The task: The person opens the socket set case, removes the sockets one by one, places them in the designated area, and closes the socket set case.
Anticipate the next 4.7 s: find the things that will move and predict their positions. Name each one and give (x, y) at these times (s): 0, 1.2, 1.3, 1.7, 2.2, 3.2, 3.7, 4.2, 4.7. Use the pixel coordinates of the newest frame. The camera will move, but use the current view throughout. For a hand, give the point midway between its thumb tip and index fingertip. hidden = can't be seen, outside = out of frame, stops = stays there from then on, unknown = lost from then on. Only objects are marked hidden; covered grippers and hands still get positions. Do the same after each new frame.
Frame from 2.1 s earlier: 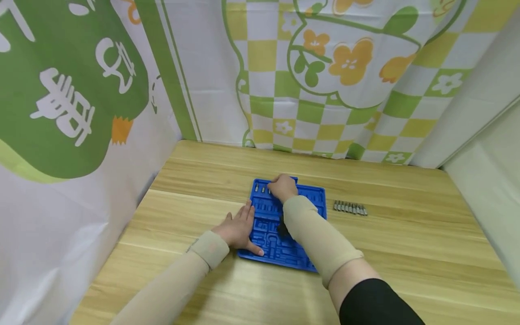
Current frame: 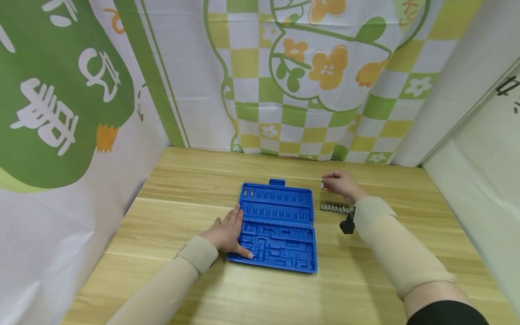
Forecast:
small silver socket: (323, 185) (356, 208) stops
right hand: (325, 179) (357, 204) (357, 204) (354, 205) (356, 195) (260, 186) (256, 191) stops

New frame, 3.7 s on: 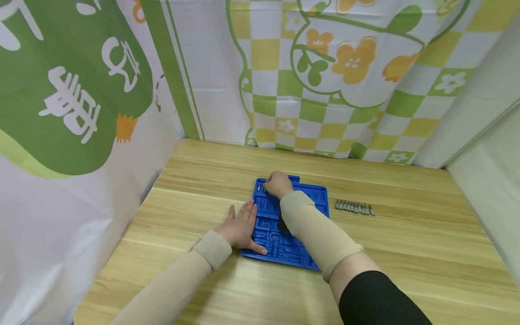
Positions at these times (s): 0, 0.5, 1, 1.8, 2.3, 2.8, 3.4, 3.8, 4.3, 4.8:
small silver socket: (265, 189) (265, 188) (265, 188) (297, 181) (338, 182) (372, 193) (380, 207) (378, 210) stops
right hand: (270, 187) (270, 184) (269, 184) (301, 175) (340, 175) (374, 185) (381, 200) (379, 205) (376, 206) (368, 186)

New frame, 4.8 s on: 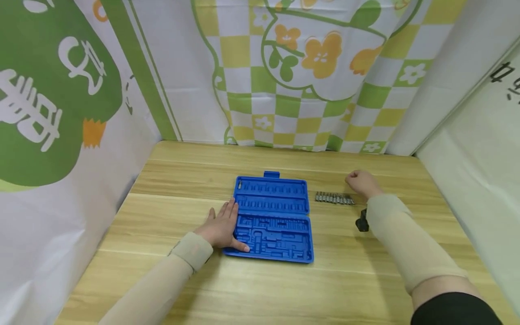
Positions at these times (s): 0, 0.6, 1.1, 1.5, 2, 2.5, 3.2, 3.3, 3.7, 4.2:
small silver socket: (241, 185) (241, 185) (241, 185) (241, 185) (241, 185) (238, 184) (243, 175) (245, 176) (250, 180) (267, 181)
right hand: (345, 177) (283, 171) (251, 177) (246, 180) (244, 181) (241, 180) (248, 170) (251, 170) (255, 175) (272, 176)

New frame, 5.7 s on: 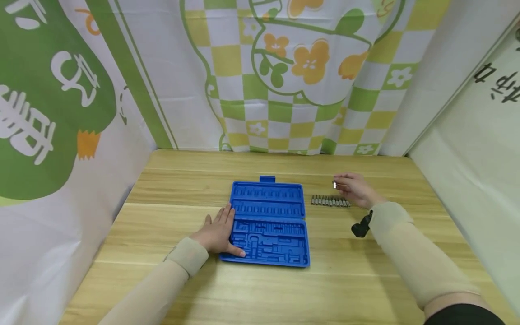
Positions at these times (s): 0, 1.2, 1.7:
small silver socket: (335, 185) (353, 203) hidden
right hand: (336, 179) (353, 197) unknown

